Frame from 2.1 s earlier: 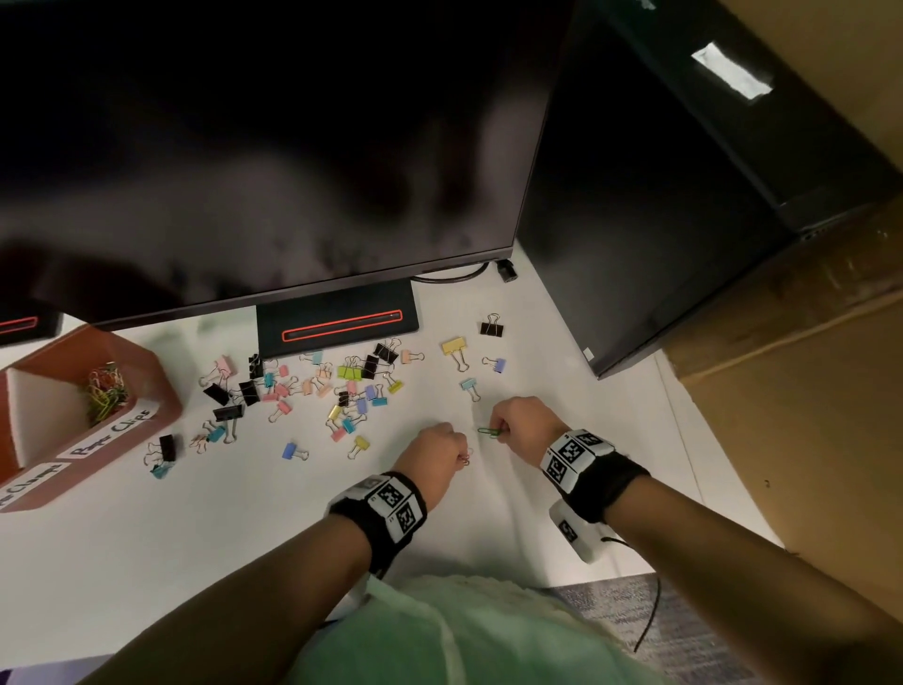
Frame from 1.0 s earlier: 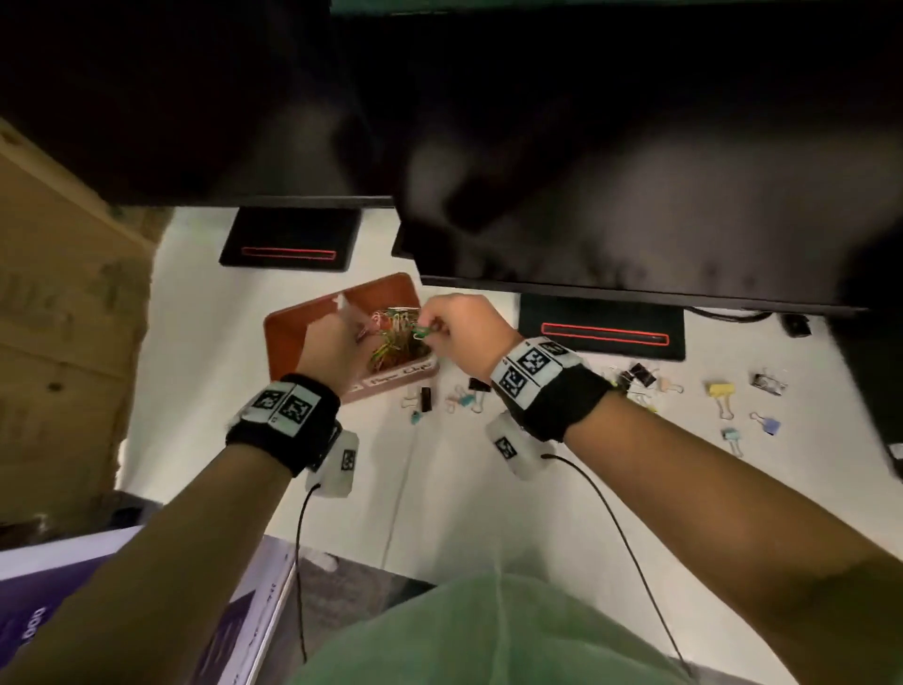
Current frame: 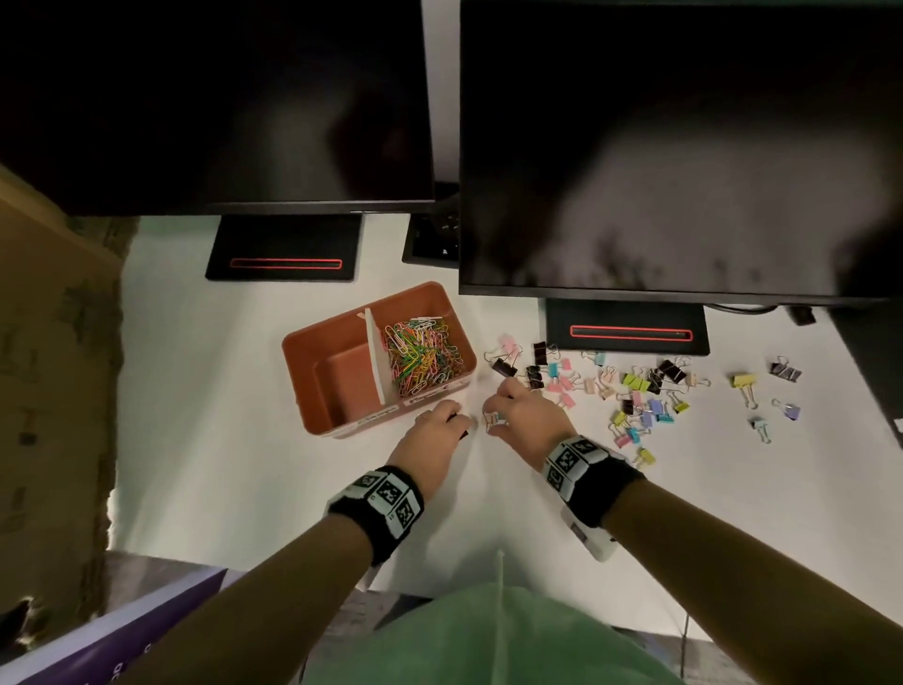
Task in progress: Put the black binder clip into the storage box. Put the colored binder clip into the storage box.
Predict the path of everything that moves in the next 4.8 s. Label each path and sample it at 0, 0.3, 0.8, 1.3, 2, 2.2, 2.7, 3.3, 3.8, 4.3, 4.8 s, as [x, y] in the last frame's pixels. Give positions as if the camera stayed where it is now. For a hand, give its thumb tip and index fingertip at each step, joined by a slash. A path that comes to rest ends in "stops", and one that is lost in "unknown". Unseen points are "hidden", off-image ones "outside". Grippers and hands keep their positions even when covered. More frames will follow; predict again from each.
black binder clip: [463, 432] [453, 445] [454, 454] [385, 387] [340, 369] [340, 369] [340, 369] [340, 369] [340, 369] [340, 369] hidden
peach binder clip: hidden hidden [487, 438] [444, 411] [373, 390] [373, 390] hidden hidden hidden hidden hidden
teal binder clip: [493, 430] [493, 430] [493, 430] [493, 430] [493, 430] [499, 450] hidden hidden hidden [334, 392] [334, 392]
black binder clip: [505, 397] [503, 398] [494, 426] [494, 424] [495, 420] [499, 415] [486, 436] [387, 412] [336, 373] hidden hidden
black binder clip: [535, 377] [535, 377] [535, 377] [535, 377] [536, 377] [536, 377] [519, 407] [489, 424] [454, 444] [480, 432] [500, 423]
black binder clip: [540, 353] [540, 353] [540, 353] [540, 353] [540, 353] [541, 359] [535, 402] [462, 384] hidden hidden hidden
black binder clip: [504, 367] [504, 367] [504, 367] [504, 367] [504, 367] [504, 367] [504, 367] hidden hidden [501, 376] [538, 395]
left hand: [446, 442]/[470, 422] [448, 451]/[461, 436] [446, 462]/[462, 446] [392, 407]/[397, 380] [478, 446]/[490, 416] [497, 465]/[520, 418] [487, 451]/[502, 431] [401, 433]/[407, 405] [329, 381]/[340, 354] [476, 459]/[498, 430] [503, 435]/[511, 418]
right hand: [492, 427]/[485, 408] [492, 437]/[491, 424] [495, 433]/[479, 428] [448, 416]/[436, 414] [526, 376]/[532, 337] [524, 393]/[526, 351] [528, 412]/[518, 401] [451, 402]/[441, 385] [379, 363]/[368, 338] [501, 399]/[489, 368] [533, 399]/[530, 392]

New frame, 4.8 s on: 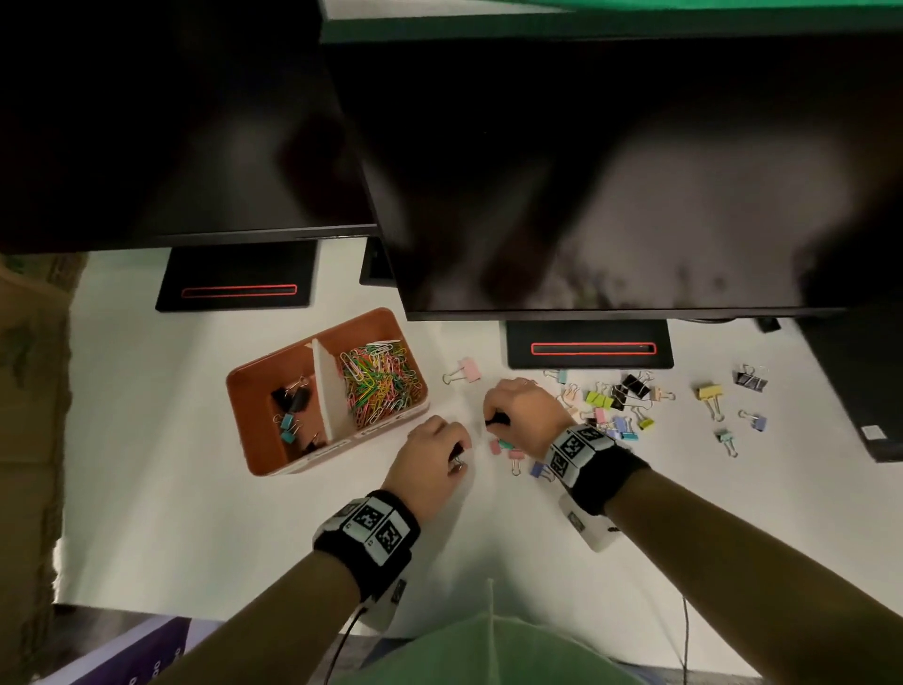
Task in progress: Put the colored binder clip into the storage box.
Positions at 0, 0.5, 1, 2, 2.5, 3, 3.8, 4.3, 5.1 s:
black binder clip: [456, 452] [479, 389] [470, 427] [263, 417] hidden hidden hidden hidden hidden
black binder clip: [498, 418] [537, 400] [536, 409] hidden hidden hidden hidden hidden hidden
large pink binder clip: [468, 370] [473, 398] [478, 426] hidden hidden hidden hidden hidden hidden
teal binder clip: [506, 443] [506, 443] [506, 443] [506, 443] [506, 443] [497, 443] [502, 456] [479, 453] [430, 459]
pink binder clip: [516, 456] [516, 456] [516, 456] [516, 456] [516, 456] [516, 456] [510, 438] [511, 434] [484, 441]
blue binder clip: [538, 469] [538, 469] [538, 469] [538, 469] [538, 469] [539, 437] hidden hidden hidden
left hand: [460, 464]/[468, 445] [467, 401]/[474, 346] [472, 428]/[474, 410] [263, 395]/[264, 371] [503, 468]/[510, 423] [501, 450]/[505, 442] [506, 464]/[508, 448] [484, 456]/[488, 448] [443, 468]/[451, 465]
right hand: [492, 424]/[489, 417] [530, 404]/[516, 388] [531, 414]/[523, 408] [287, 390]/[286, 353] [541, 473]/[533, 416] [533, 442]/[527, 432] [538, 440]/[529, 421] [533, 452]/[524, 437] [485, 451]/[478, 441]

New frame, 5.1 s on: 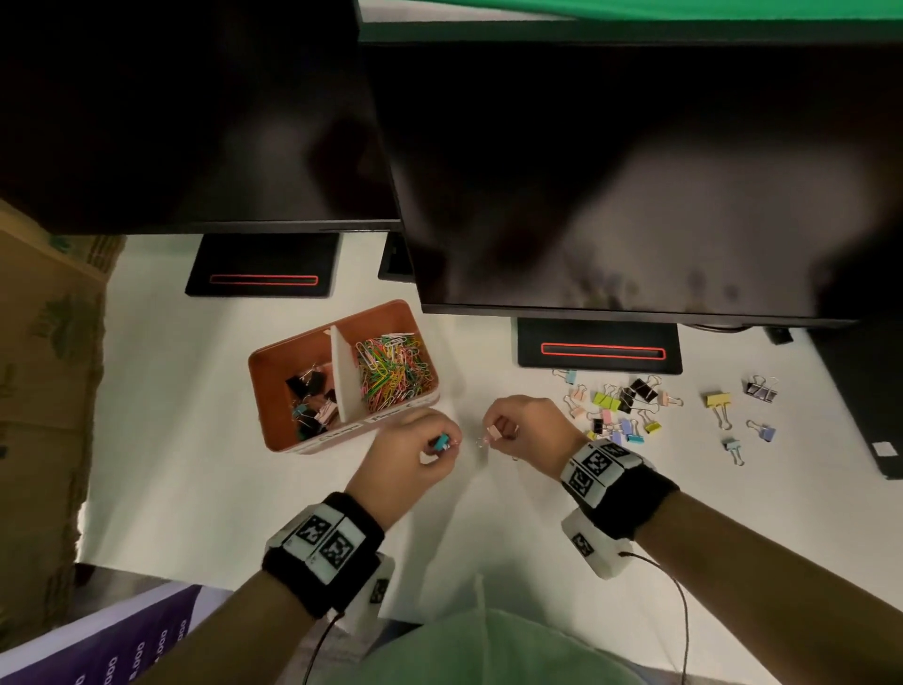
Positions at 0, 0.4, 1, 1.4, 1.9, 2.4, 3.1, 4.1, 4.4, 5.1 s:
teal binder clip: [440, 443] [277, 391] hidden hidden hidden hidden hidden hidden hidden hidden
pink binder clip: [492, 432] [301, 386] hidden hidden hidden hidden hidden hidden hidden hidden
lime green binder clips: [607, 401] [607, 401] [607, 401] [607, 401] [582, 415] [570, 412] [367, 375] [319, 390] stops
black binder clip: hidden hidden [606, 420] [606, 420] [606, 420] [606, 420] [606, 420] [606, 420] [578, 431] [528, 400]
left hand: [452, 453]/[460, 450] [277, 366]/[291, 375] [558, 420]/[567, 382] [583, 415]/[601, 385] [558, 416]/[566, 405] [510, 420]/[521, 413] [325, 395]/[321, 384] [546, 461]/[592, 434] [552, 447]/[568, 433] [501, 420]/[516, 398]
right hand: [493, 442]/[487, 432] [301, 404]/[294, 372] [596, 403]/[608, 368] [609, 415]/[609, 385] [600, 416]/[590, 414] [588, 415]/[582, 409] [383, 384]/[381, 381] [606, 474]/[621, 407] [600, 452]/[595, 430] [579, 428]/[578, 421]

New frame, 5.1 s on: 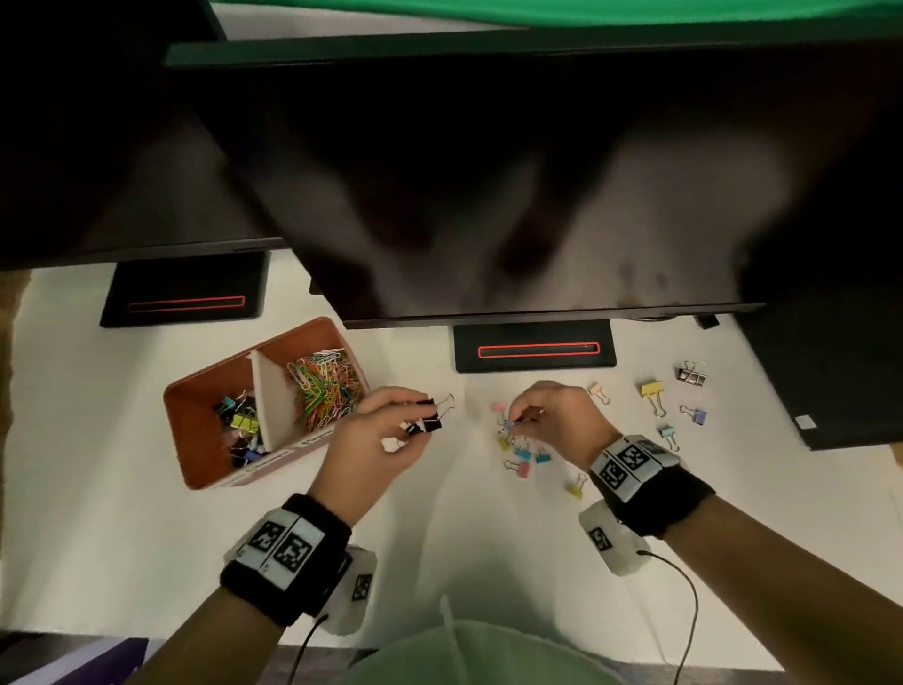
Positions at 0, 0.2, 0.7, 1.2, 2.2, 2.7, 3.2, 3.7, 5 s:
black binder clip: [427, 421] [275, 407] hidden hidden hidden hidden hidden hidden hidden
small yellow binder clip: [504, 441] [504, 441] [504, 441] [504, 441] [477, 440] [451, 459] [428, 476] [350, 478] hidden
small yellow binder clip: [574, 489] [575, 489] [578, 489] [580, 490] [543, 453] [525, 472] [487, 463] [443, 453] hidden
teal binder clip: [542, 458] [542, 458] [542, 458] [542, 458] [542, 458] [524, 457] [505, 451] [397, 465] hidden
pink binder clip: [521, 469] [521, 469] [521, 469] [521, 469] [521, 469] [495, 459] [467, 447] [438, 436] hidden
left hand: [428, 435]/[440, 411] [294, 420]/[292, 392] [209, 406]/[227, 381] [504, 451]/[528, 422] [470, 452]/[482, 442] [446, 470]/[460, 459] [426, 483]/[438, 473] [374, 478]/[383, 466] [603, 418]/[634, 388]
right hand: [513, 432]/[511, 425] [408, 418]/[405, 407] [312, 435]/[308, 402] [582, 515]/[569, 486] [537, 463]/[535, 448] [523, 485]/[500, 438] [506, 455]/[494, 437] [433, 458]/[419, 443] [661, 444]/[664, 407]

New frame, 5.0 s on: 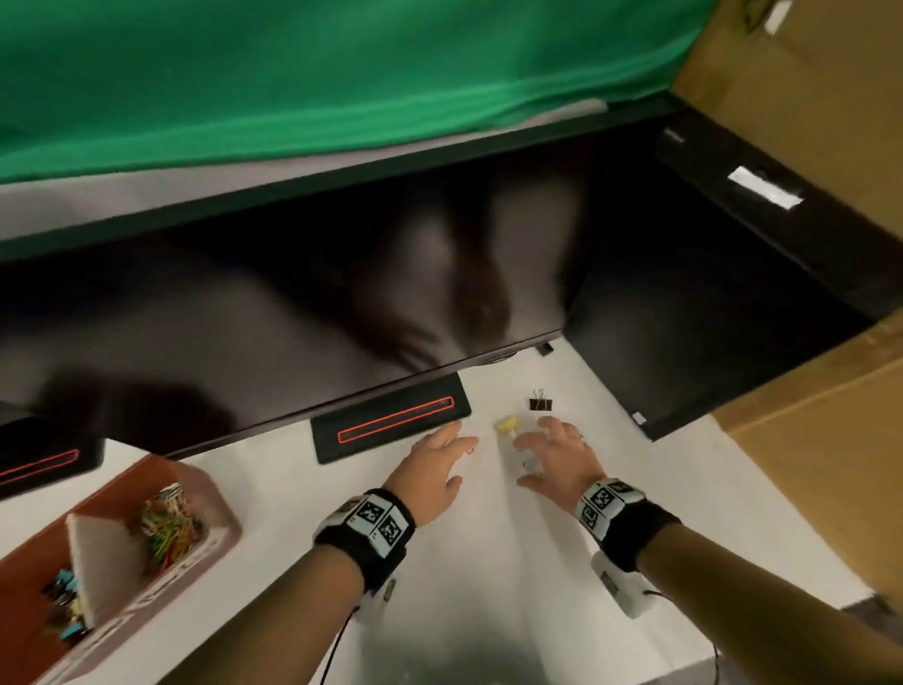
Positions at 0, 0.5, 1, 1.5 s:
large yellow binder clip: [506, 425] [506, 425] [507, 430] [475, 452]
large black binder clip: [540, 403] [540, 403] [540, 403] [529, 422]
left hand: [454, 473]/[476, 436] [468, 456]/[469, 446] [500, 441]/[521, 409] [483, 458]/[482, 442]
right hand: [517, 480]/[515, 442] [546, 460]/[538, 462] [557, 469]/[549, 465] [537, 431]/[520, 417]

